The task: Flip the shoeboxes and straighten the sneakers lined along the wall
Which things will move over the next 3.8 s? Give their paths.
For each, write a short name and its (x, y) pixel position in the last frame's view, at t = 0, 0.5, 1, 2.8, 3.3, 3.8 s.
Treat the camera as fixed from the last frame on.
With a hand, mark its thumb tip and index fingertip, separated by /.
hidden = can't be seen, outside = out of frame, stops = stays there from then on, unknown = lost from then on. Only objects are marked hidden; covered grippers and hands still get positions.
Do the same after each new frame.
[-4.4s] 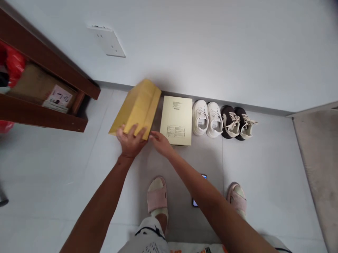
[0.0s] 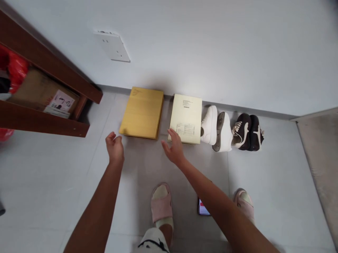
yellow shoebox: (143, 112) (143, 112) (143, 112) (154, 109) (145, 111) (146, 111)
left hand: (121, 136)/(116, 133) (126, 119)/(127, 120) (130, 121)/(131, 121) (137, 125)/(138, 128) (124, 123)/(125, 126) (127, 122)/(127, 122)

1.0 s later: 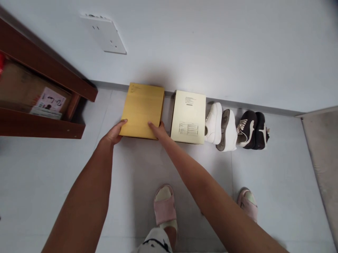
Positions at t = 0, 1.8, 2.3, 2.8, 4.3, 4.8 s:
yellow shoebox: (143, 110) (154, 107) (145, 109) stops
left hand: (129, 120)/(130, 121) (136, 125)/(137, 128) (123, 122)/(124, 125) (126, 122)/(125, 121) (175, 128)/(174, 125) (182, 135)/(171, 126)
right hand: (148, 122)/(156, 119) (159, 128)/(166, 118) unknown

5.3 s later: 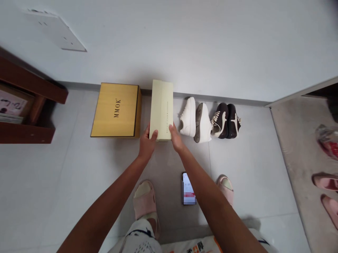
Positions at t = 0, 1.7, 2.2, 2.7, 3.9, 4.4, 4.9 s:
white sneaker: (203, 123) (203, 123) (203, 123) (201, 122) (201, 115) (200, 115) (203, 116)
left hand: (157, 130)/(154, 124) (146, 133)/(142, 127) (189, 139)/(184, 127) (194, 134)/(188, 126) (193, 124)/(192, 127) (190, 125)/(191, 127) (211, 132)/(212, 124)

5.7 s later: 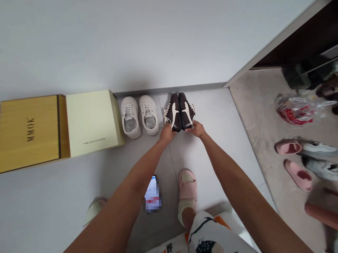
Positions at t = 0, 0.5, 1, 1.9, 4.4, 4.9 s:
dark sneaker with cream laces: (173, 112) (168, 110) (166, 109) (166, 110) (157, 114) (157, 114)
dark sneaker with cream laces: (186, 111) (183, 108) (182, 108) (181, 109) (169, 112) (169, 112)
left hand: (175, 133)/(173, 127) (173, 126)/(175, 123) (171, 123)/(173, 122) (174, 127)/(174, 126) (23, 162)/(20, 164) (7, 167)/(20, 164)
right hand: (186, 129)/(189, 127) (185, 126)/(185, 122) (185, 124)/(183, 121) (184, 121)/(184, 120) (109, 142)/(119, 131) unknown

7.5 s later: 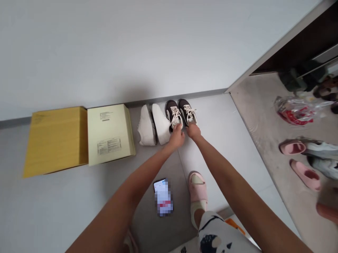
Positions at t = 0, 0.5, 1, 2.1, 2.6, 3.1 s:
dark sneaker with cream laces: (188, 115) (199, 113) (194, 115) stops
right hand: (186, 128)/(186, 124) (204, 118)/(205, 125) (202, 124)/(204, 121) (148, 161)/(146, 142) (128, 149)/(143, 136) (107, 157)/(115, 142)

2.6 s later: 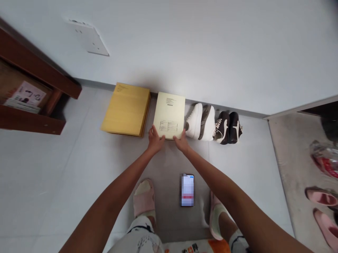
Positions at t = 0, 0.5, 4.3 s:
yellow shoebox: (127, 110) (127, 110) (135, 108)
left hand: (164, 137)/(153, 124) (139, 142)/(137, 133) (120, 125)/(123, 128)
right hand: (173, 136)/(184, 130) (168, 136)/(173, 126) (140, 125)/(149, 116)

